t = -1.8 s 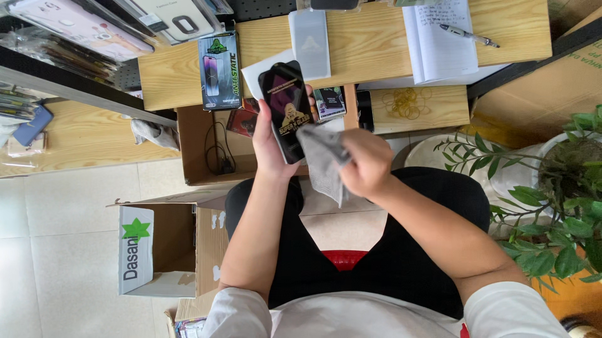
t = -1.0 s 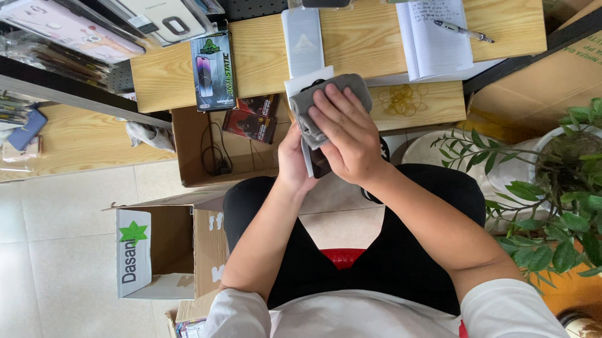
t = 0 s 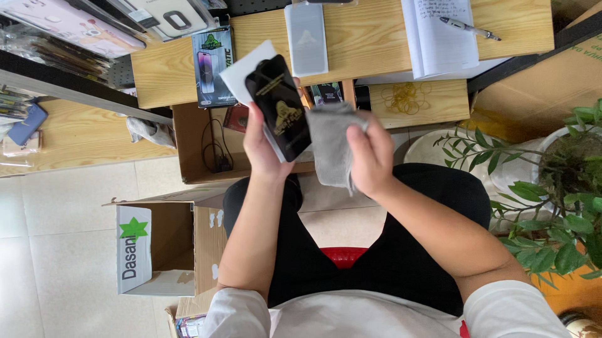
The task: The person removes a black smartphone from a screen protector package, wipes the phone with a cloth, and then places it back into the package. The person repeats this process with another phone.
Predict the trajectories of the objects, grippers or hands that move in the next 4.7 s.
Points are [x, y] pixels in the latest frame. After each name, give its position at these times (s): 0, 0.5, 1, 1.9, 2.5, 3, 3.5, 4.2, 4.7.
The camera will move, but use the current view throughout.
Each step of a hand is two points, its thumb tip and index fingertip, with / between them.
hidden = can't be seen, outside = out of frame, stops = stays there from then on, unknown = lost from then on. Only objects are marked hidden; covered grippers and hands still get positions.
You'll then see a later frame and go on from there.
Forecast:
black glass screen protector with gold logo: [281, 108] [324, 130] [287, 109] [331, 139] [321, 118] [292, 110] [295, 112] [303, 96] [263, 104]
white translucent sleeve: [250, 91] [301, 108] [253, 89] [316, 118] [298, 101] [261, 87] [265, 88] [276, 93] [226, 85]
grey cleaning cloth: [334, 146] [350, 101] [324, 135] [343, 100] [331, 129] [314, 151] [351, 111] [317, 117] [302, 156]
left hand: [247, 100]/[273, 74] [303, 122]/[315, 93] [261, 101]/[289, 78] [321, 116]/[331, 99] [303, 115]/[320, 103] [262, 103]/[301, 90] [270, 99]/[295, 80] [279, 106]/[302, 93] [230, 98]/[261, 72]
right hand: [353, 127]/[334, 119] [343, 92]/[354, 88] [315, 131]/[316, 130] [337, 95]/[338, 86] [325, 129]/[313, 125] [311, 157]/[293, 165] [357, 99]/[360, 89] [295, 152]/[285, 127] [292, 191]/[276, 177]

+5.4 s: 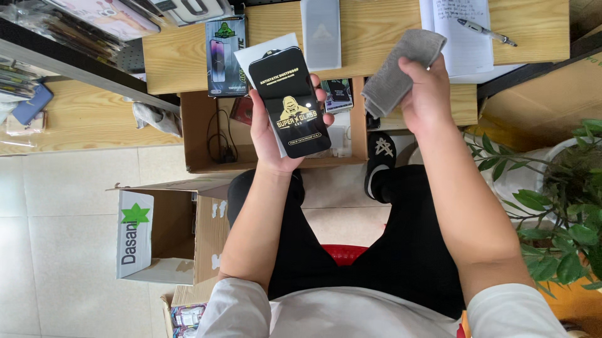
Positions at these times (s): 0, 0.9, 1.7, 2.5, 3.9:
black glass screen protector with gold logo: [291, 103] [321, 118] [356, 126] [374, 149] [425, 118]
white translucent sleeve: [258, 80] [295, 96] [333, 98] [344, 123] [327, 108]
grey cleaning cloth: [403, 71] [404, 39] stops
left hand: [253, 90]/[301, 68] [290, 100]/[342, 85] [328, 104]/[377, 96] [346, 114]/[397, 123] [318, 102]/[320, 108]
right hand: [400, 63]/[413, 50] [378, 57]/[373, 55] [408, 89]/[374, 73] [439, 119]/[347, 102] [506, 84]/[401, 79]

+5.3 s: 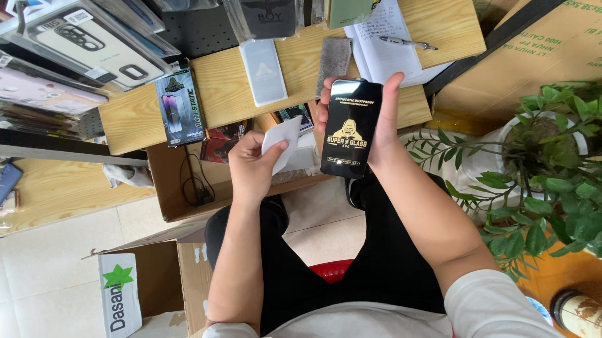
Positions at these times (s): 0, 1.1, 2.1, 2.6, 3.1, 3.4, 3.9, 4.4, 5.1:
black glass screen protector with gold logo: [351, 129] [354, 128] [352, 130] [337, 123] [342, 120] [324, 137] [317, 144] [295, 139] hidden
white translucent sleeve: [283, 143] [306, 188] [312, 193] [319, 195] [325, 189] [315, 197] [312, 198] [299, 185] [306, 146]
left hand: [284, 143]/[277, 144] [324, 187]/[314, 186] [326, 186]/[325, 182] [319, 161]/[325, 164] [307, 154]/[360, 160] [293, 142]/[351, 161] [291, 151]/[344, 156] [280, 149]/[314, 144] [318, 149]/[313, 138]
right hand: [402, 78]/[327, 86] [407, 82]/[332, 82] [401, 85]/[330, 85] [375, 70]/[327, 78] [386, 66]/[337, 72] [349, 83]/[319, 92] [332, 111]/[307, 122] [302, 160]/[287, 132] [315, 117]/[311, 106]

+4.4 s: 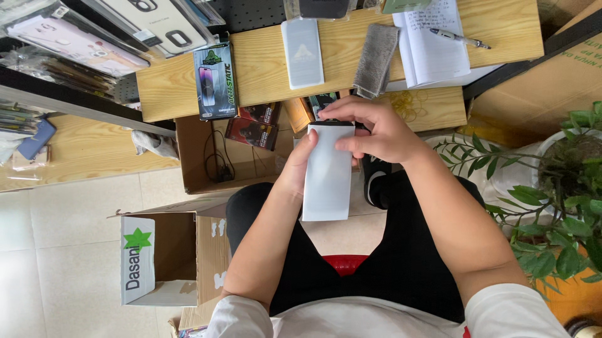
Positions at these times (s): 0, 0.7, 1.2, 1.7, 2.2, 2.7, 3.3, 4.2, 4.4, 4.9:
white translucent sleeve: [328, 173] [340, 134] [341, 137] [314, 117] [317, 99] [325, 106] [322, 101] [326, 102] stops
left hand: [315, 134]/[348, 133] [352, 138]/[348, 126] [344, 139]/[344, 133] [318, 117]/[313, 108] [291, 105]/[281, 102] [320, 113]/[292, 116] [297, 107]/[290, 101] [294, 106]/[298, 98] [324, 113]/[296, 101] [320, 110]/[291, 107]
right hand: [336, 148]/[324, 117] [352, 105]/[350, 93] [347, 114]/[344, 104] [334, 119]/[332, 109] [341, 95]/[346, 93] [326, 110]/[359, 100] [344, 102]/[350, 93] [341, 103]/[354, 99] [334, 106]/[356, 90] [327, 106]/[358, 85]

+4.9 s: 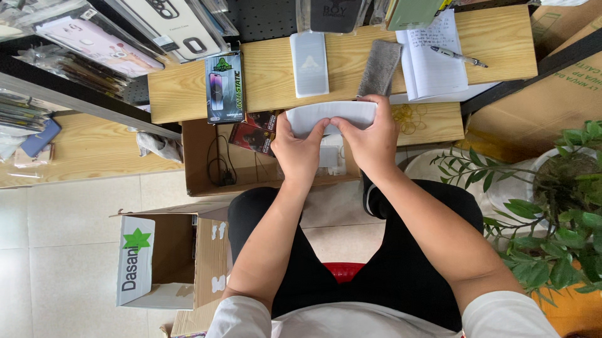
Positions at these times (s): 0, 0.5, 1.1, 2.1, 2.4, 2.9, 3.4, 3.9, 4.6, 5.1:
white translucent sleeve: [331, 115] [323, 108] [331, 83] [313, 90] hidden hidden hidden hidden hidden hidden
stack of white-sleeved screen protectors: [309, 64] [309, 64] [309, 64] [312, 88] [306, 97] [320, 82] [315, 137] [336, 209] [348, 208] [343, 207]
left hand: [326, 119]/[299, 115] [295, 111]/[292, 106] [283, 107]/[263, 96] [306, 99]/[294, 92] [298, 93]/[292, 97] [320, 88]/[308, 86] [307, 144]/[319, 129] [338, 224]/[339, 206] [324, 220]/[328, 216] [321, 218]/[326, 219]
right hand: [334, 116]/[364, 97] [350, 107]/[354, 106] [346, 99]/[342, 95] [323, 96]/[334, 87] [308, 108]/[312, 96] [326, 92]/[329, 78] [326, 151]/[329, 131] [338, 212]/[344, 203] [369, 195]/[371, 193] [365, 194]/[366, 193]

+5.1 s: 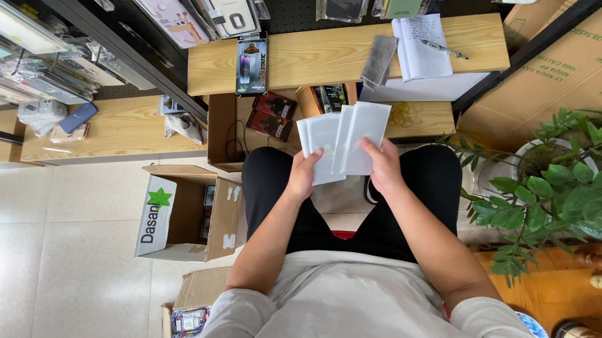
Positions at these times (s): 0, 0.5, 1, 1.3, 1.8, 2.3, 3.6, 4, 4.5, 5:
stack of white-sleeved screen protectors: [343, 143] [341, 144] [339, 146] [336, 151] [300, 170] [337, 151] [366, 221] [385, 224] [418, 203] [370, 211]
anti-static screen protector box: [251, 66] [251, 66] [251, 66] [251, 66] [251, 66] [251, 66] [332, 239] [335, 243] [340, 241] [344, 251]
left hand: [325, 147]/[329, 150] [319, 145]/[325, 152] [330, 144]/[328, 149] [337, 153]/[330, 152] [290, 173]/[289, 156] [289, 138]/[290, 116] [325, 231]/[303, 199] [314, 217]/[312, 214] [320, 224]/[325, 208] [334, 240]/[335, 215]
right hand: [362, 137]/[363, 138] [360, 138]/[358, 137] [354, 141]/[354, 138] [346, 147]/[345, 145] [292, 179]/[298, 163] [317, 163]/[327, 155] [355, 228]/[353, 216] [369, 234]/[370, 208] [419, 209]/[420, 186] [361, 224]/[361, 212]

